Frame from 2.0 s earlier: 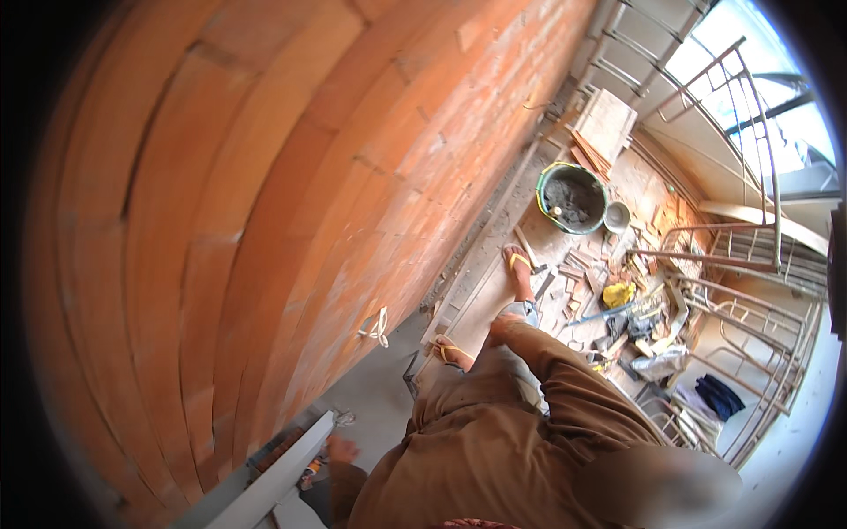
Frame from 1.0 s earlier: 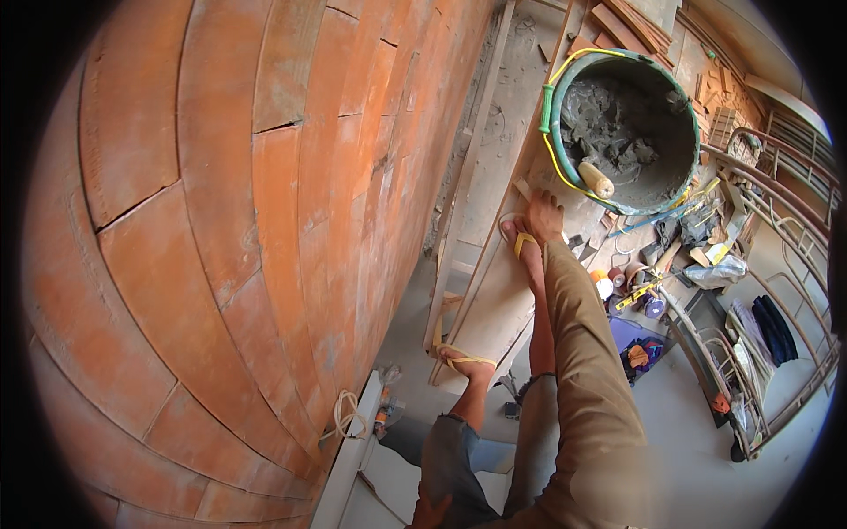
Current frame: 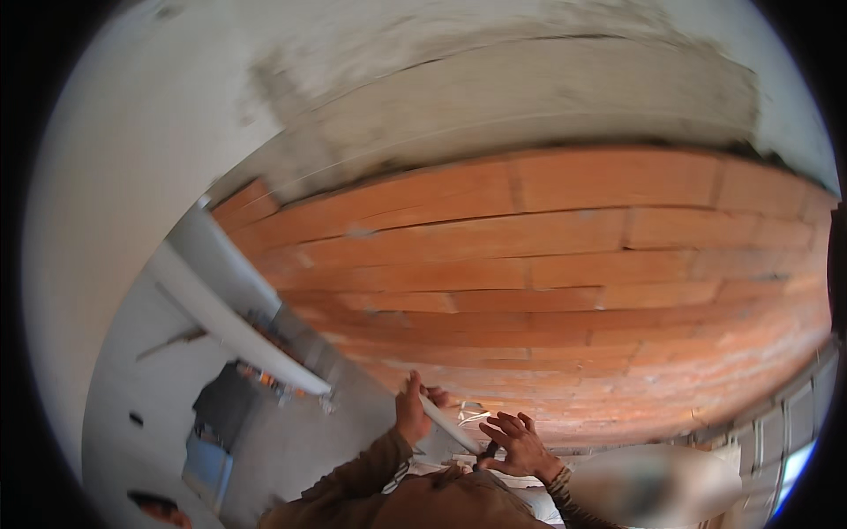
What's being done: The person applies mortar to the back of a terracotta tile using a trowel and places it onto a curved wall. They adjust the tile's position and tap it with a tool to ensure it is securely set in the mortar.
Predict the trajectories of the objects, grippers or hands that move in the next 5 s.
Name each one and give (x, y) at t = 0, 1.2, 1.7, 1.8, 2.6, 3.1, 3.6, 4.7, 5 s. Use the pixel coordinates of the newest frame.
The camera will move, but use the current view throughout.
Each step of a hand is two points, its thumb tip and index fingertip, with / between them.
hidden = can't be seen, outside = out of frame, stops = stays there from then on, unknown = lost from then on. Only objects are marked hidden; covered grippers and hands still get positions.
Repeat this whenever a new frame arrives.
hammer with pale handle: (451, 430) (224, 310) (219, 287) (217, 288) (213, 293) (220, 303) (218, 296) (261, 327) (255, 323)
left hand: (413, 374)/(423, 394) (226, 227)/(233, 221) (222, 220)/(230, 213) (222, 219)/(230, 212) (231, 214)/(240, 213) (217, 218)/(229, 216) (214, 220)/(225, 216) (220, 216)/(215, 207) (213, 217)/(212, 208)
right hand: (482, 462)/(484, 427) (256, 342)/(226, 319) (240, 316)/(221, 290) (241, 317)/(221, 291) (236, 331)/(216, 301) (237, 341)/(226, 316) (233, 330)/(223, 304) (293, 367)/(264, 342) (290, 363)/(262, 340)

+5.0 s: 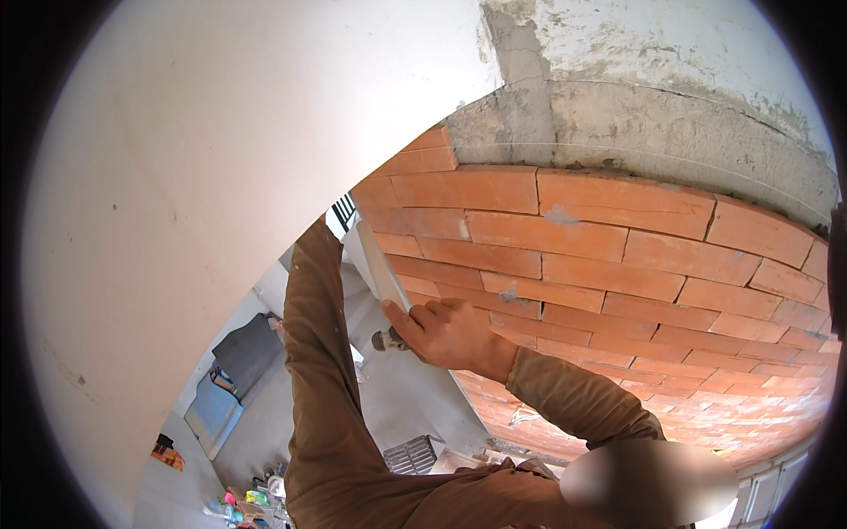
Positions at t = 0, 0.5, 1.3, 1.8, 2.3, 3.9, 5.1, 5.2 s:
hammer with pale handle: (384, 282) (383, 266) (394, 270) (384, 264) (374, 236) (410, 242) (520, 232) (519, 232)
left hand: (316, 156)/(314, 147) (319, 153)/(311, 143) (325, 150)/(322, 141) (332, 167)/(329, 142) (324, 159)/(332, 153) (334, 153)/(346, 160) (368, 170)/(354, 166) (369, 170)/(353, 167)
right hand: (413, 334)/(391, 304) (419, 318)/(394, 286) (427, 323)/(405, 295) (419, 316)/(397, 287) (402, 279)/(380, 248) (440, 307)/(429, 264) (533, 293)/(554, 258) (533, 292)/(554, 258)

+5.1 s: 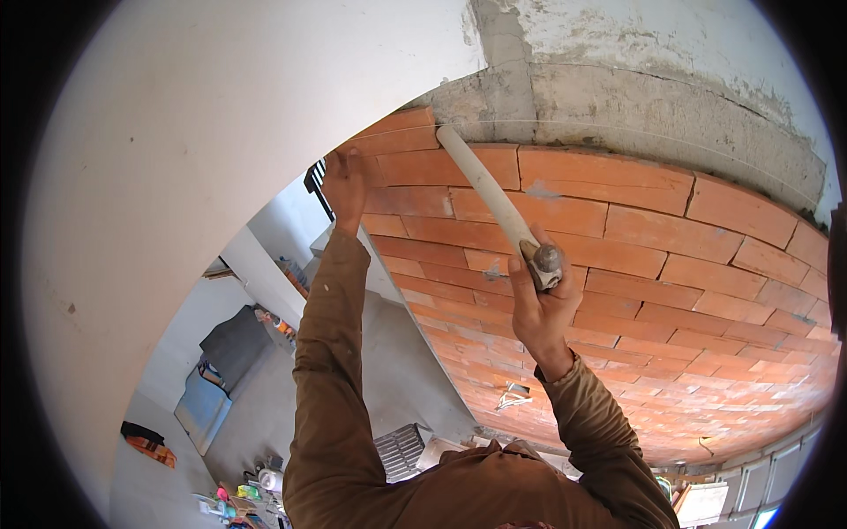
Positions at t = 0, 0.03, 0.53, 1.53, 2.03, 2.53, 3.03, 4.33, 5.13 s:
hammer with pale handle: (500, 205) (500, 205) (489, 220) (504, 212) (478, 215) (470, 294) (512, 386) (568, 503) hidden
left hand: (354, 152)/(340, 149) (354, 152)/(339, 150) (361, 160)/(329, 156) (363, 161)/(332, 154) (366, 159)/(333, 155) (365, 159)/(327, 153) (357, 185)/(327, 179) (541, 491)/(538, 490) (567, 528)/(571, 525)
right hand: (514, 264)/(535, 230) (514, 263)/(535, 230) (504, 285)/(525, 249) (508, 283)/(534, 244) (485, 287)/(510, 248) (489, 352)/(499, 321) (526, 410)/(522, 388) (578, 504)/(581, 506) (580, 508)/(579, 507)

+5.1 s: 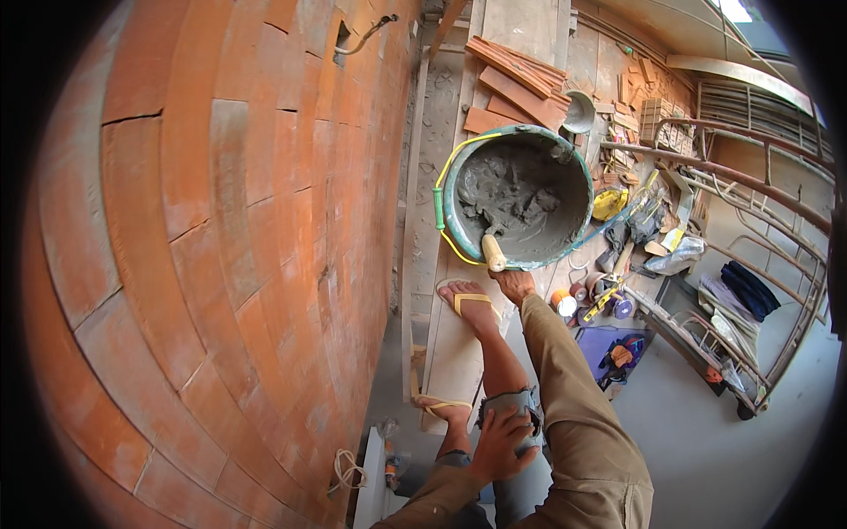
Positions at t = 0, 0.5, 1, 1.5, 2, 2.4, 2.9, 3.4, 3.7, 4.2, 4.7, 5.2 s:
long terracotta tile: (519, 97) (519, 97) (508, 95) (523, 90) (525, 209) (393, 494) outside outside outside hidden hidden hidden
left hand: (533, 446)/(531, 428) (537, 406)/(531, 392) (518, 384)/(507, 370) (521, 388)/(510, 376) (469, 434)/(457, 416) (433, 504)/(414, 487) outside outside outside unknown
right hand: (494, 275)/(492, 270) (586, 159)/(597, 154) (543, 138)/(551, 109) (557, 119)/(566, 120) (560, 234)/(544, 242) (372, 474)/(382, 474) outside outside unknown

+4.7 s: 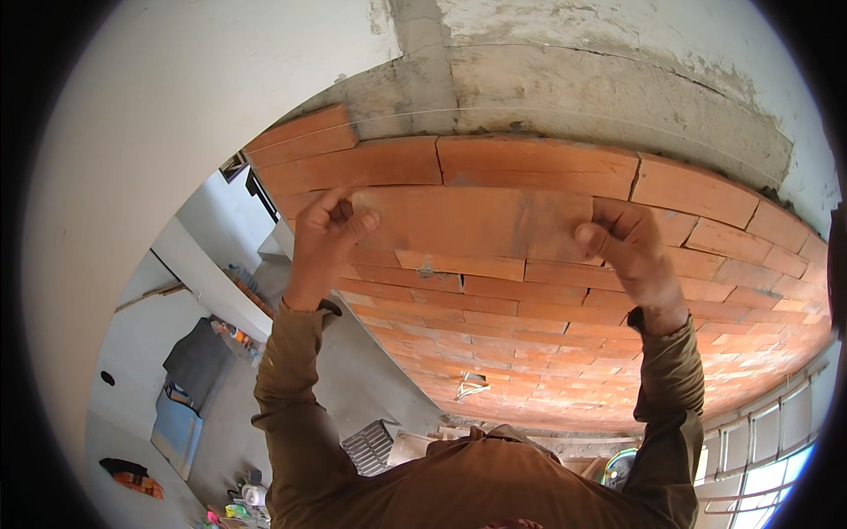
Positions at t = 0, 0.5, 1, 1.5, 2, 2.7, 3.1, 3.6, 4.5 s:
long terracotta tile: (472, 222) (462, 103) (462, 100) (455, 115) (449, 116) (446, 116) (446, 116) (445, 115) (607, 353)
left hand: (371, 210)/(367, 195) (359, 128)/(343, 107) (368, 112)/(355, 97) (362, 120)/(355, 95) (360, 153)/(350, 144) (362, 150)/(355, 143) (363, 151)/(355, 141) (359, 153)/(352, 143) (501, 303)/(540, 331)
right hand: (581, 229)/(581, 237) (599, 108)/(590, 81) (568, 109)/(575, 95) (550, 108)/(553, 94) (543, 102)/(549, 87) (539, 100)/(542, 93) (532, 90)/(543, 88) (520, 89)/(537, 88) (665, 366)/(674, 356)

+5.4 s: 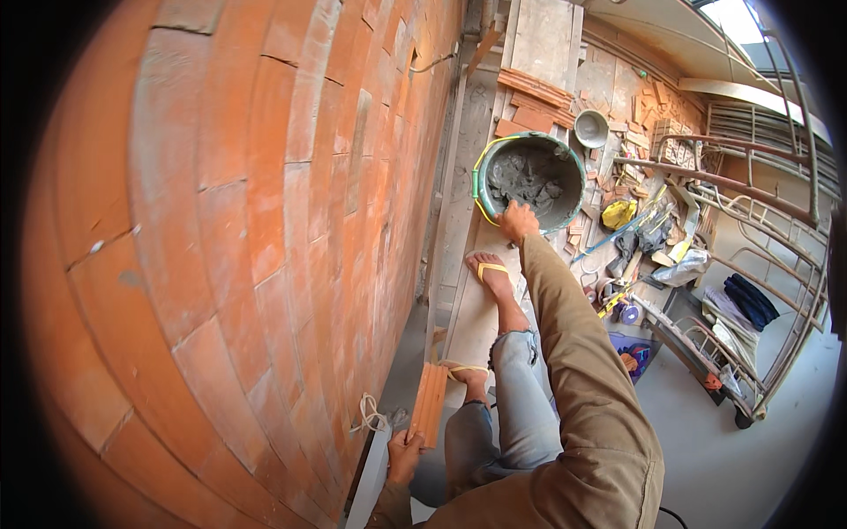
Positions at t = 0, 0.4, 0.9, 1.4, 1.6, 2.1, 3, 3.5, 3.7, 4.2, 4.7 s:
long terracotta tile: (427, 405) (439, 369) (443, 338) (458, 295) (466, 259) (506, 208) (481, 230) (449, 234) (455, 238) (446, 246) (437, 279)
trowel with wooden handle: (510, 204) (526, 211) (523, 202) (528, 212) (539, 220) (521, 233) (525, 238) (520, 243) (498, 250) (496, 284) (528, 208)
left hand: (421, 432)/(423, 433) (431, 404)/(432, 400) (435, 371)/(440, 367) (448, 325)/(453, 321) (463, 288)/(467, 285) (500, 243)/(502, 238) (464, 259)/(469, 251) (440, 266)/(443, 258) (447, 269)/(450, 262) (441, 260)/(445, 258) (431, 303)/(434, 299)
right hand: (499, 219)/(513, 209) (530, 214)/(538, 218) (526, 216)/(534, 215) (537, 225)/(545, 225) (553, 237)/(559, 244) (512, 280)/(528, 262) (542, 281)/(546, 263) (534, 286)/(541, 265) (517, 298)/(522, 271) (522, 329)/(521, 299) (530, 218)/(537, 218)

